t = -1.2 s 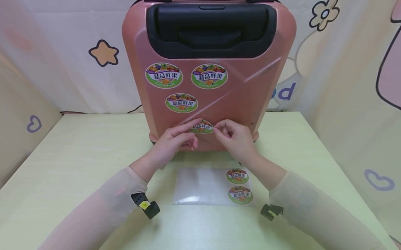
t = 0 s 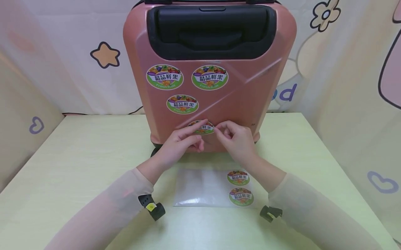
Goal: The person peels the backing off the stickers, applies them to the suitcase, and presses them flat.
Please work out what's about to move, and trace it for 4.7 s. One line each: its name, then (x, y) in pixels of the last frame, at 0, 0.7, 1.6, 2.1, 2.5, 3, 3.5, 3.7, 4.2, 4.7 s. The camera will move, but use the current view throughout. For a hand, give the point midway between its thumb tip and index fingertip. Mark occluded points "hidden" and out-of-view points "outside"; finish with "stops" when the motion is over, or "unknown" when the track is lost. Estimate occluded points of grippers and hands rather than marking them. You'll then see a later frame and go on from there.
left hand: (206, 128) (208, 139) (209, 133) (210, 129) (211, 133) (212, 132) (214, 140) (216, 133) (213, 66) (216, 71)
right hand: (216, 131) (216, 131) (216, 130) (216, 129) (217, 129) (219, 129) (223, 131) (223, 134) (194, 147) (192, 141)

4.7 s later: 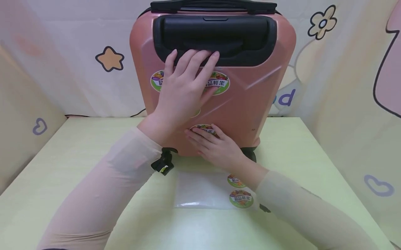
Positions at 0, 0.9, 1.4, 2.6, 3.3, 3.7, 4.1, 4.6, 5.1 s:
oval fruit sticker: (241, 199) (241, 199) (241, 199) (241, 199) (241, 199) (241, 199) (241, 199) (233, 188) (229, 184)
oval fruit sticker: (237, 181) (237, 181) (237, 181) (237, 181) (237, 181) (237, 181) (237, 181) (232, 175) (225, 175)
white glossy backing sheet: (214, 190) (214, 190) (214, 190) (214, 190) (214, 190) (214, 190) (214, 190) (207, 178) (202, 176)
right hand: (194, 143) (195, 144) (208, 139) (228, 165) (236, 191) (238, 196) (239, 198) (231, 187) (226, 182)

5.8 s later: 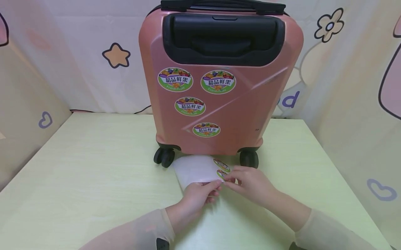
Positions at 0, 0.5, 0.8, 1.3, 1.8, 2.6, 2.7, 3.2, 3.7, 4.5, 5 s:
oval fruit sticker: (226, 176) (225, 179) (224, 181) (224, 172) (236, 166) (227, 165) (229, 159) (228, 154) (239, 139) (245, 116) (245, 113)
white glossy backing sheet: (200, 171) (199, 171) (200, 173) (207, 171) stops
left hand: (223, 178) (222, 180) (222, 183) (220, 180) (219, 181) (221, 164) (220, 161) (221, 155) (217, 133) (233, 89) (234, 89)
right hand: (225, 180) (224, 181) (225, 182) (231, 171) (243, 160) (229, 172) (229, 167) (241, 153) (255, 144) (257, 122) (258, 118)

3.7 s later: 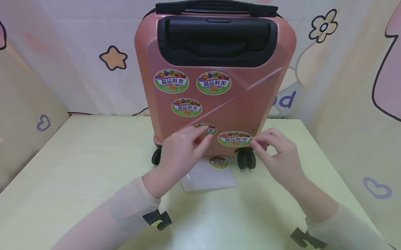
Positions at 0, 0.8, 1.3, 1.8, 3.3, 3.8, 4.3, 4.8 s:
oval fruit sticker: (235, 139) (241, 116) (241, 113) stops
left hand: (213, 133) (229, 90) (229, 90) (230, 89) (227, 83) stops
right hand: (251, 143) (254, 122) (254, 119) (254, 117) (234, 116) (224, 123) (241, 115) (223, 125)

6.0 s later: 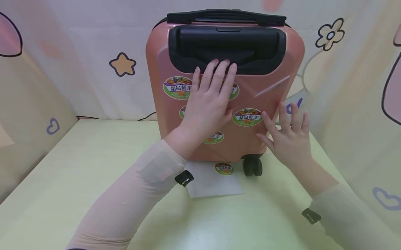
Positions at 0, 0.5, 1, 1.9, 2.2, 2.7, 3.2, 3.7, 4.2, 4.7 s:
oval fruit sticker: (224, 169) (224, 169) (224, 169) (224, 169) (224, 169) (224, 169) (224, 169) (224, 169) (225, 175) (225, 181)
white glossy backing sheet: (212, 180) (212, 180) (212, 180) (212, 180) (212, 180) (212, 180) (212, 180) (212, 180) (209, 185) (207, 190)
right hand: (255, 123) (235, 135) (246, 133) (245, 132) (249, 129) (252, 126) (243, 152) (238, 180) (227, 176) (225, 184)

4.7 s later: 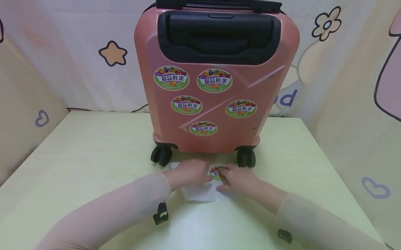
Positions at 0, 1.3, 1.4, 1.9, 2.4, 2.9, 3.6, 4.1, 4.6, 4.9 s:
oval fruit sticker: (219, 174) (220, 168) (219, 168) (222, 166) (229, 166) (230, 165) (229, 159) (221, 159) (217, 159) (216, 157)
white glossy backing sheet: (200, 183) (216, 190) (217, 189) (217, 185) (212, 183) (209, 182) (203, 184) stops
left hand: (210, 172) (220, 171) (220, 170) (216, 167) (209, 166) (205, 166) (210, 161) (228, 168) stops
right hand: (219, 176) (223, 172) (223, 171) (228, 168) (238, 165) (240, 162) (240, 157) (233, 158) (231, 160) (229, 162)

